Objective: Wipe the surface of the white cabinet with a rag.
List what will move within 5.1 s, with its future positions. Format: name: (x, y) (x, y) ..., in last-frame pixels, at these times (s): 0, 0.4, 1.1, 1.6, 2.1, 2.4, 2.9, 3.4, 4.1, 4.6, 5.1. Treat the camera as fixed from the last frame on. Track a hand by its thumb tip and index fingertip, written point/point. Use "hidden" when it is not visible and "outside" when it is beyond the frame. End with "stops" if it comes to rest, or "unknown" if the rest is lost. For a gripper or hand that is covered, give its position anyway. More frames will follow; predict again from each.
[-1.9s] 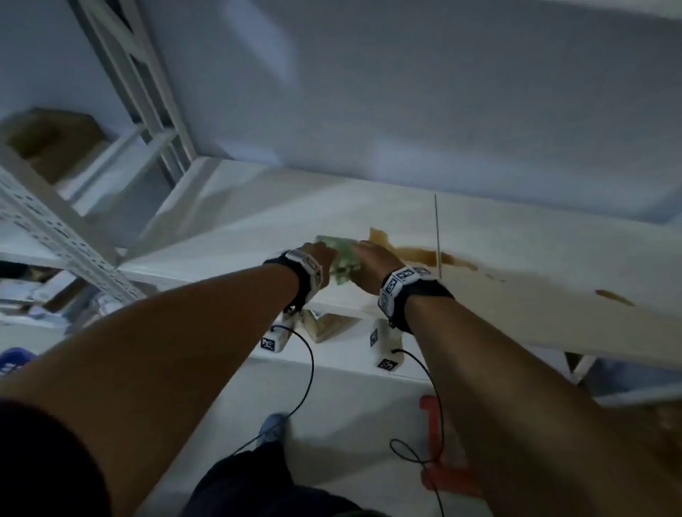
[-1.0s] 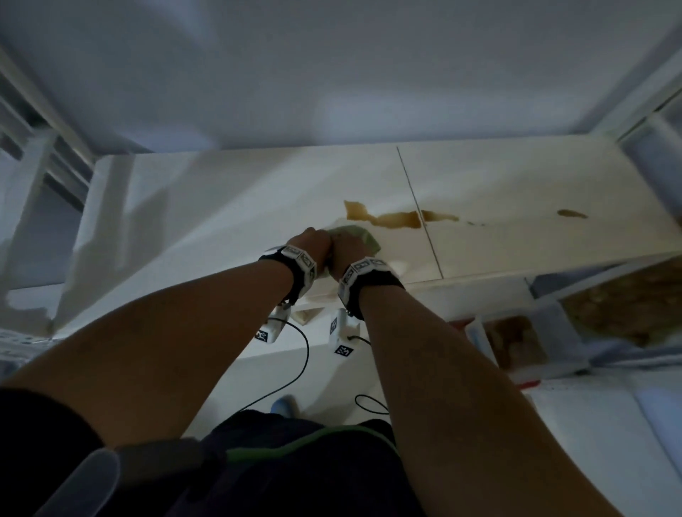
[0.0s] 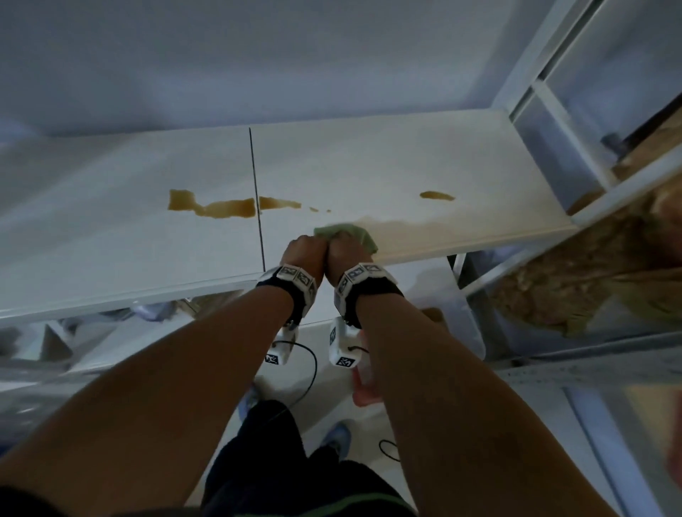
light green rag: (346, 235) (362, 220) (438, 188) (493, 207) (470, 213) (459, 219) (441, 229) (493, 218) (405, 192) (325, 183) (321, 204)
left hand: (318, 251)/(318, 258) (332, 234)/(332, 244) (408, 194)/(405, 204) (468, 214)/(465, 217) (434, 208)/(431, 214) (413, 207)/(405, 206) (441, 217)/(432, 216) (477, 226)/(471, 226) (388, 198)/(386, 204) (308, 199)/(312, 206) (309, 219)/(308, 226)
right hand: (333, 253)/(333, 246) (352, 231)/(346, 232) (417, 201)/(420, 193) (470, 214)/(472, 208) (446, 216)/(439, 219) (422, 205)/(421, 213) (443, 221)/(449, 215) (490, 237)/(481, 231) (396, 210)/(389, 212) (318, 201)/(315, 205) (321, 225)/(316, 224)

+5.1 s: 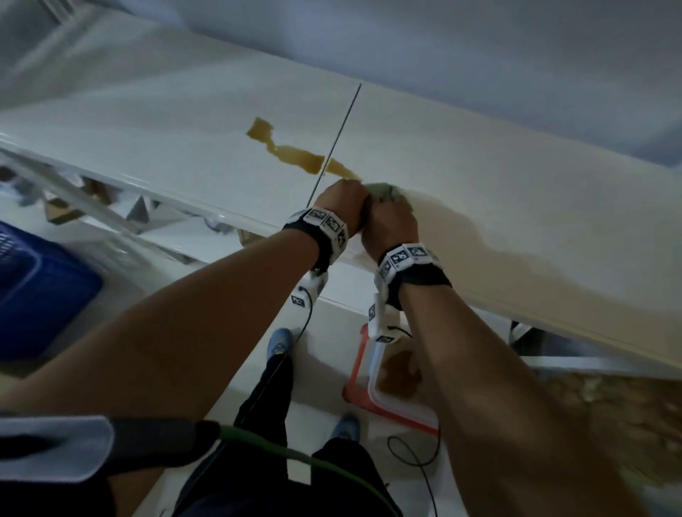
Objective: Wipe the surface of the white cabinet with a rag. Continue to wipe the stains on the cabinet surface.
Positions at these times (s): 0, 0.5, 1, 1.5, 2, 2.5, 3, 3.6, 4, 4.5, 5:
light green rag: (384, 193) (313, 179) (128, 117) outside (26, 89) (163, 130) (255, 182) (265, 181) (268, 181) (278, 183) (277, 184)
left hand: (362, 203)/(360, 210) (293, 186)/(300, 192) (102, 129)/(112, 130) outside (10, 102)/(22, 109) (144, 147)/(164, 147) (233, 200)/(238, 204) (241, 200)/(250, 204) (243, 197)/(248, 204) (252, 199)/(256, 207) (252, 195)/(259, 204)
right hand: (374, 215)/(371, 211) (303, 199)/(302, 205) (118, 144)/(126, 146) outside/(8, 112) (24, 111)/(32, 118) (157, 153)/(165, 159) (247, 207)/(252, 206) (256, 208)/(261, 208) (259, 204)/(265, 202) (268, 210)/(270, 208) (270, 208)/(272, 208)

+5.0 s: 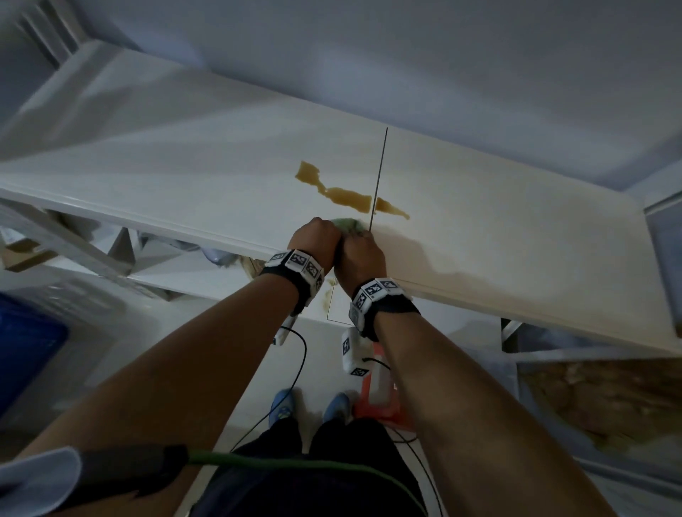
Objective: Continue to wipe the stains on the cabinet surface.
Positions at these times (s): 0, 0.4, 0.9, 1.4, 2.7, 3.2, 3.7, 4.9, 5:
light green rag: (348, 227) (344, 226) (346, 226) (365, 232) (528, 281) (617, 301) (618, 284) (446, 268) (440, 258)
left hand: (327, 239)/(329, 246) (329, 242)/(334, 248) (332, 236)/(336, 240) (348, 248)/(348, 259) (517, 295)/(510, 301) (613, 306)/(611, 311) (614, 289)/(614, 292) (421, 284)/(428, 293) (417, 273)/(420, 283)
right hand: (345, 250)/(341, 249) (345, 246)/(341, 245) (344, 246)/(341, 245) (365, 254)/(356, 249) (528, 296)/(518, 290) (614, 314)/(604, 310) (605, 295)/(597, 289) (451, 290)/(440, 283) (448, 280)/(436, 276)

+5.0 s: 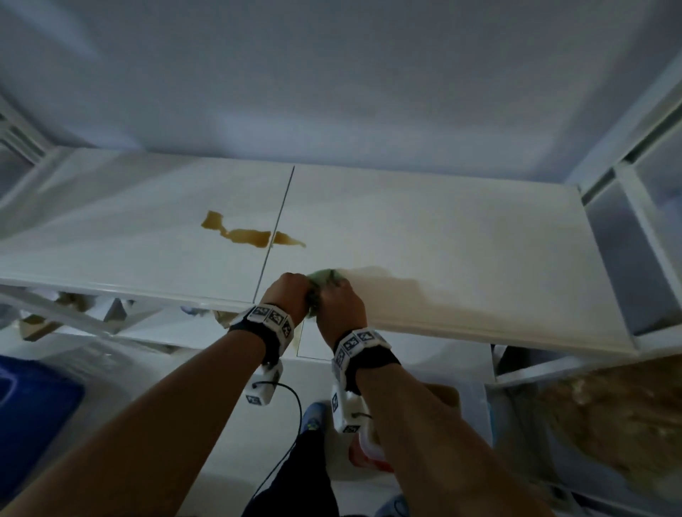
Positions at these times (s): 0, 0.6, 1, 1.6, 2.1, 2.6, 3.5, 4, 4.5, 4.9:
light green rag: (322, 280) (314, 230) (318, 209) (317, 213) (304, 251) (298, 281) (294, 219) (291, 221) (271, 274) (263, 287)
left hand: (302, 298)/(306, 308) (296, 244)/(299, 252) (299, 221)/(302, 230) (295, 226)/(295, 232) (283, 266)/(287, 272) (279, 299)/(281, 303) (275, 234)/(277, 243) (272, 236)/(275, 243) (253, 293)/(253, 301) (243, 312)/(247, 317)
right hand: (326, 301)/(321, 299) (312, 245)/(310, 244) (315, 225)/(311, 224) (309, 229)/(304, 223) (301, 268)/(297, 261) (298, 296)/(295, 290) (286, 240)/(280, 234) (285, 240)/(276, 229) (268, 297)/(260, 285) (257, 308)/(248, 300)

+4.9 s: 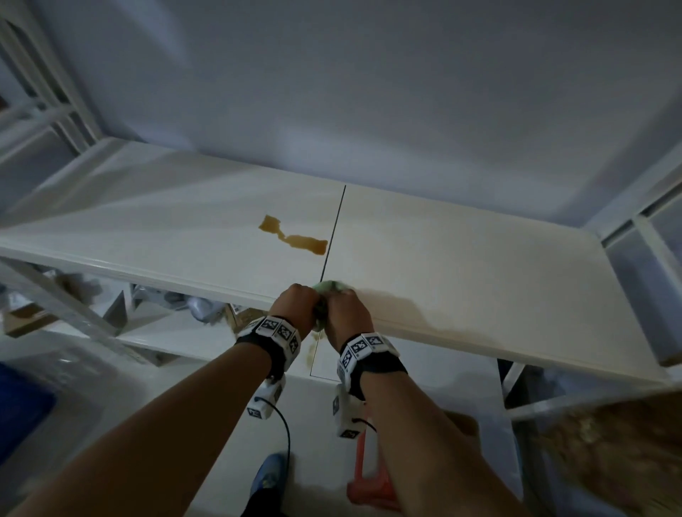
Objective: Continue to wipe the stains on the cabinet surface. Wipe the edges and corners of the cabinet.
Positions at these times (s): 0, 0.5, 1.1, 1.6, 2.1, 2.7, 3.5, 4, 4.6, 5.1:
light green rag: (329, 290) (324, 253) (331, 225) (328, 246) (320, 281) (319, 283) (321, 230) (321, 230) (319, 268) (315, 277)
left hand: (306, 313)/(310, 318) (305, 270)/(310, 275) (314, 238)/(316, 246) (311, 259)/(313, 268) (299, 297)/(303, 304) (298, 303)/(301, 309) (303, 242)/(304, 252) (304, 242)/(305, 251) (299, 284)/(301, 293) (295, 295)/(298, 304)
right hand: (324, 310)/(314, 301) (319, 267)/(311, 266) (325, 236)/(316, 231) (324, 259)/(319, 257) (318, 300)/(310, 302) (315, 306)/(309, 314) (316, 244)/(309, 248) (314, 241)/(308, 244) (314, 284)/(308, 291) (314, 294)/(306, 299)

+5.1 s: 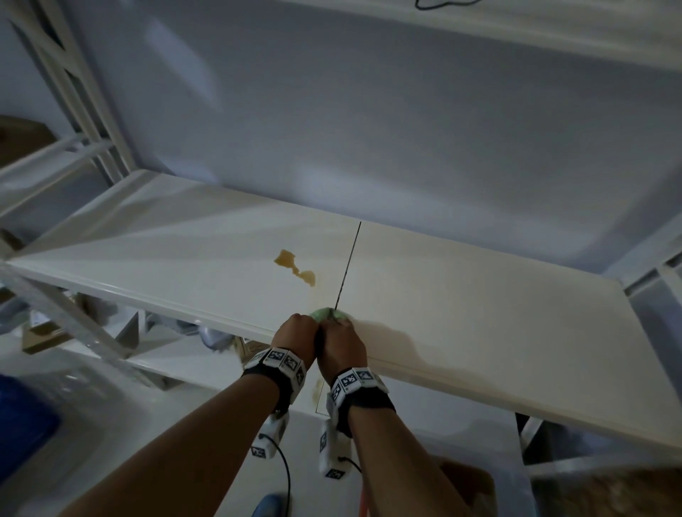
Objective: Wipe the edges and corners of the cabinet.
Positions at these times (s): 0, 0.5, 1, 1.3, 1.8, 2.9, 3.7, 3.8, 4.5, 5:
light green rag: (327, 316) (324, 295) (322, 262) (322, 259) (319, 279) (308, 303) (314, 259) (315, 256) (313, 272) (309, 304)
left hand: (306, 334)/(308, 343) (304, 310)/(305, 318) (302, 274)/(302, 283) (304, 269)/(303, 279) (300, 291)/(299, 300) (286, 321)/(288, 330) (297, 269)/(298, 276) (299, 264)/(300, 271) (298, 277)/(300, 279) (291, 318)/(303, 312)
right hand: (324, 334)/(317, 338) (321, 308)/(315, 305) (316, 271)/(311, 276) (313, 267)/(309, 272) (312, 293)/(308, 298) (300, 319)/(293, 320) (304, 269)/(302, 274) (305, 267)/(302, 274) (311, 285)/(307, 284) (306, 325)/(302, 323)

